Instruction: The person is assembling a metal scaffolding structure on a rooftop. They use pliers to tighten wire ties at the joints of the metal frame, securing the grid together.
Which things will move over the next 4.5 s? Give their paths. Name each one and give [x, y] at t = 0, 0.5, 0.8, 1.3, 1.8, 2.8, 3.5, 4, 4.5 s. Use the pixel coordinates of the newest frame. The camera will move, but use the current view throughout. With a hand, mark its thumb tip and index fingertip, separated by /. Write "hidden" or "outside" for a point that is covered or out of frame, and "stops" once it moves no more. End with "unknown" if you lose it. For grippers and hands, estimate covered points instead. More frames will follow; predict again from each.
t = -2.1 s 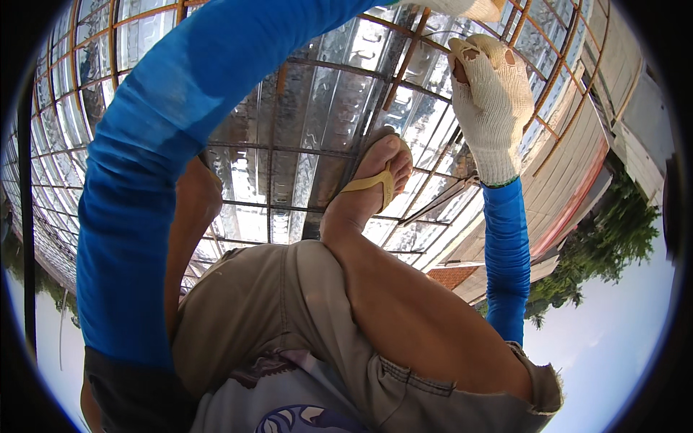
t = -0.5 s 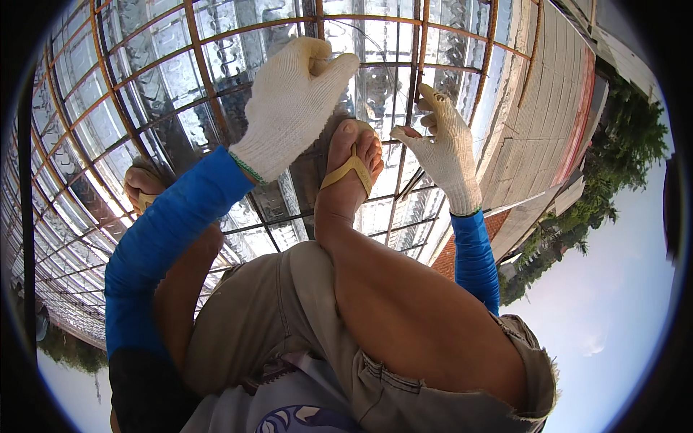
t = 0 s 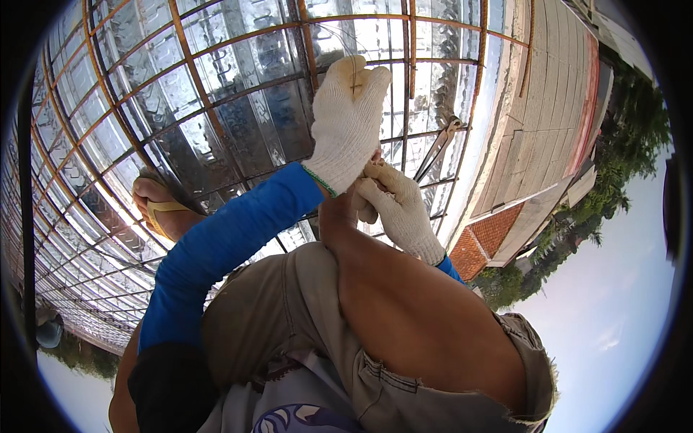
metal tie-wire pliers: [440, 145] [440, 145] [440, 145] [487, 146] [390, 59] [373, 38] [370, 18] [382, 18] [361, 35]
thin steel tie wire: [344, 45] [344, 41] [345, 44] [349, 46] [338, 53] [355, 43] hidden hidden [391, 62]
left hand: [386, 85]/[374, 72] [365, 63]/[370, 58] [359, 66]/[366, 60] [366, 81]/[372, 74] [367, 86]/[349, 78] [382, 46]/[404, 52] [375, 85]/[390, 76] [410, 50]/[403, 57] [415, 86]/[425, 94]
right hand: [363, 186]/[359, 177] [365, 150]/[356, 139] [425, 157]/[443, 156] [456, 160]/[459, 164] [429, 93]/[429, 86] [418, 78]/[418, 49] [458, 30]/outside [468, 28]/[457, 5] [419, 73]/[435, 78]

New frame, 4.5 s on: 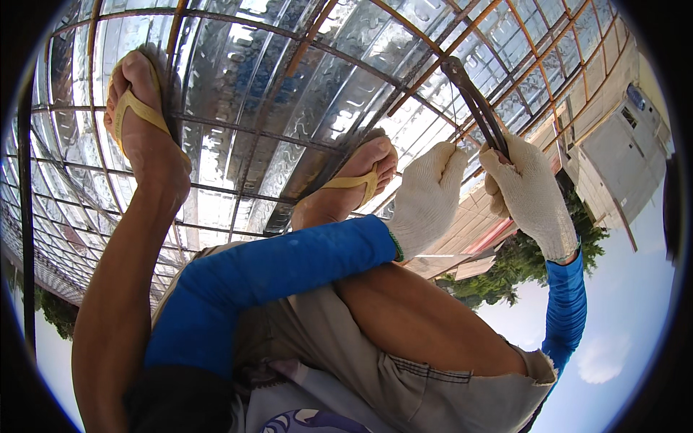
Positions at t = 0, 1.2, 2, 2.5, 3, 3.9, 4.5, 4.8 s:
metal tie-wire pliers: [476, 105] [467, 104] [461, 103] [466, 104] [462, 108] [462, 97] [467, 103] [458, 93]
left hand: [463, 156]/[461, 163] [483, 114]/[480, 123] [495, 107]/[480, 119] [490, 90]/[491, 109] [488, 91]/[481, 111] [483, 86]/[486, 110] [481, 86]/[480, 104] [480, 89]/[476, 103]
right hand: [483, 156]/[485, 163] [482, 163]/[469, 169] [457, 180]/[471, 173] [468, 183]/[475, 172] [460, 190]/[462, 185] [477, 175]/[477, 165] [466, 189]/[466, 190] [454, 169]/[470, 155]

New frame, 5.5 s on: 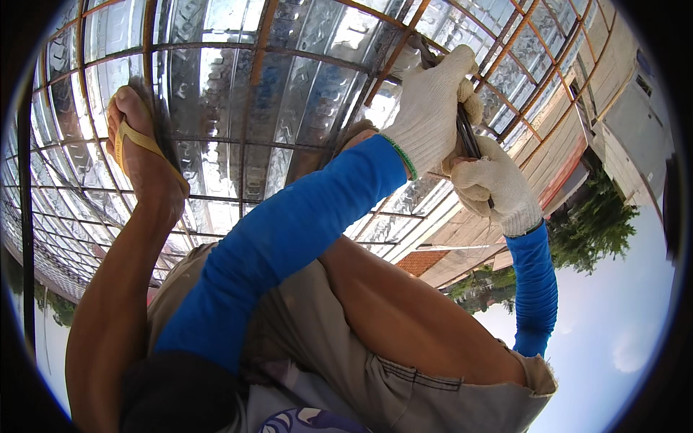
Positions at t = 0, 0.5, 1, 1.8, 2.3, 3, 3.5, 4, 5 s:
metal tie-wire pliers: [455, 103] [442, 92] [441, 90] [441, 99] [431, 82] [417, 81] [424, 99] [433, 123] [406, 70]
thin steel tie wire: hidden hidden hidden hidden hidden hidden [423, 146] [430, 133] [306, 28]
left hand: [460, 56]/[467, 74] [459, 58]/[459, 78] [460, 67]/[454, 81] [457, 102]/[455, 100] [462, 88]/[436, 82] [436, 95]/[408, 76] [421, 50]/[428, 62] [416, 52]/[427, 50] outside
right hand: [446, 171]/[449, 167] [440, 167]/[444, 165] [439, 173]/[439, 169] [428, 190]/[428, 180] [439, 196]/[459, 162] [486, 185]/[484, 169] [419, 194]/[424, 175] [412, 172]/[424, 149] [333, 81]/[334, 69]

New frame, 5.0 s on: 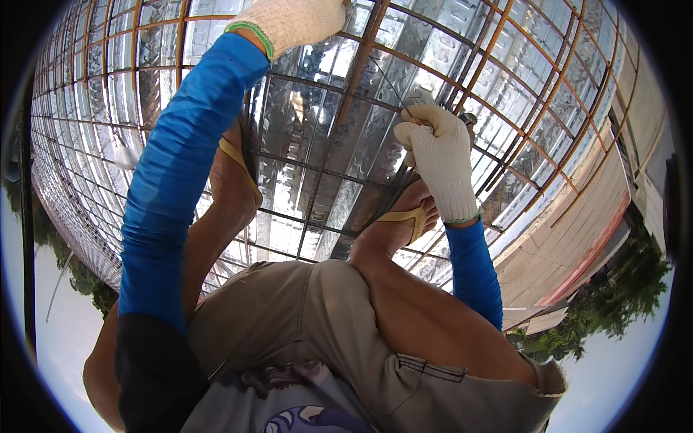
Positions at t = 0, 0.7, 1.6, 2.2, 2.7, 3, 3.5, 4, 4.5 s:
thin steel tie wire: [388, 82] [383, 74] [372, 44] [383, 53] [387, 57] [385, 58] [393, 50] [387, 52] [394, 45]
left hand: [340, 13]/outside [353, 16]/[356, 15] [354, 29]/[352, 25] [366, 44]/[371, 34] [370, 50]/[373, 40] [368, 43]/[371, 34] [367, 41]/[367, 30] [370, 44]/[374, 37] [371, 53]/[380, 44]
right hand: [406, 131]/[406, 120] [384, 105]/[391, 101] [377, 55]/[378, 49] [387, 69]/[385, 63] [394, 81]/[386, 66] [387, 82]/[390, 66] [412, 74]/[405, 59] [398, 70]/[391, 59] [403, 58]/[399, 41]

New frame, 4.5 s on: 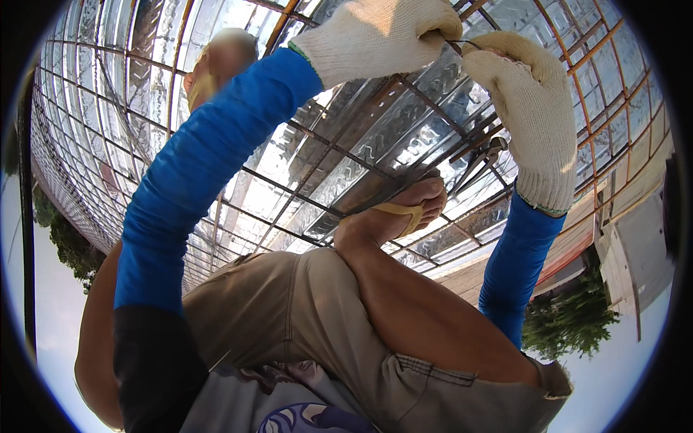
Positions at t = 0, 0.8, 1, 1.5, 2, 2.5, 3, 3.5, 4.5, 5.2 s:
metal tie-wire pliers: [480, 162] [480, 162] [480, 162] [480, 162] [480, 162] [480, 162] [475, 160] [479, 181] [488, 108] [482, 89]
thin steel tie wire: [460, 42] [460, 30] [460, 33] [461, 33] [473, 48] [470, 45] [486, 56] [486, 56] [455, 92] hidden
left hand: [438, 42]/[447, 36] [455, 44]/[444, 28] [456, 40]/[439, 31] [451, 42]/[445, 40] [443, 40]/[441, 32] [437, 46]/[435, 34] [418, 160]/[436, 150] [476, 156]/[475, 149] [482, 121]/[483, 141] [481, 105]/[490, 131]
right hand: [475, 65]/[472, 44] [500, 30]/[484, 25] [496, 33]/[483, 27] [505, 45]/[494, 38] [518, 84]/[520, 73] [449, 199]/[483, 188] [449, 180]/[468, 175] [457, 202]/[471, 205] [497, 156]/[506, 136] [500, 143]/[504, 111]

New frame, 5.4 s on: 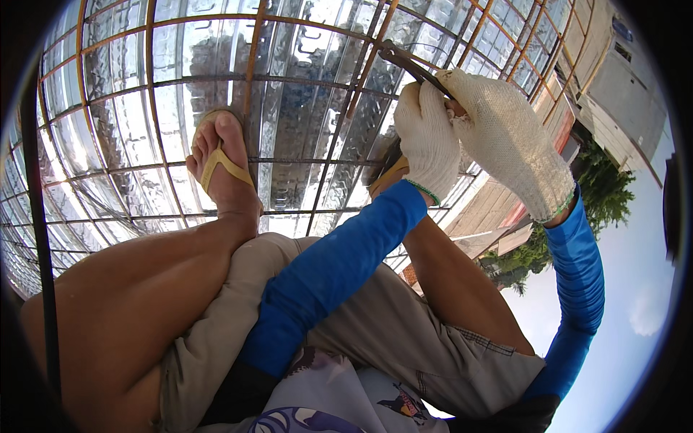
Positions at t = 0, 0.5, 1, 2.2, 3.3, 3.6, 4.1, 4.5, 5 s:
metal tie-wire pliers: [423, 77] [426, 77] [436, 88] [432, 82] [440, 57] [435, 42] [435, 69] [429, 81] [432, 79]
left hand: [425, 80]/[443, 96] [422, 80]/[445, 89] [406, 65]/[410, 78] [421, 66]/[441, 94] [432, 38]/[439, 50] [414, 20]/[430, 25] [414, 33]/[434, 44] [415, 38]/[429, 56] [415, 43]/[427, 58]
right hand: [453, 104]/[445, 80] [468, 118]/[451, 80] [464, 141]/[464, 126] [473, 137]/[477, 138] [498, 90]/[489, 61] [504, 64]/[492, 44] [475, 127]/[474, 121] [464, 155]/[458, 151] [456, 141]/[466, 136]

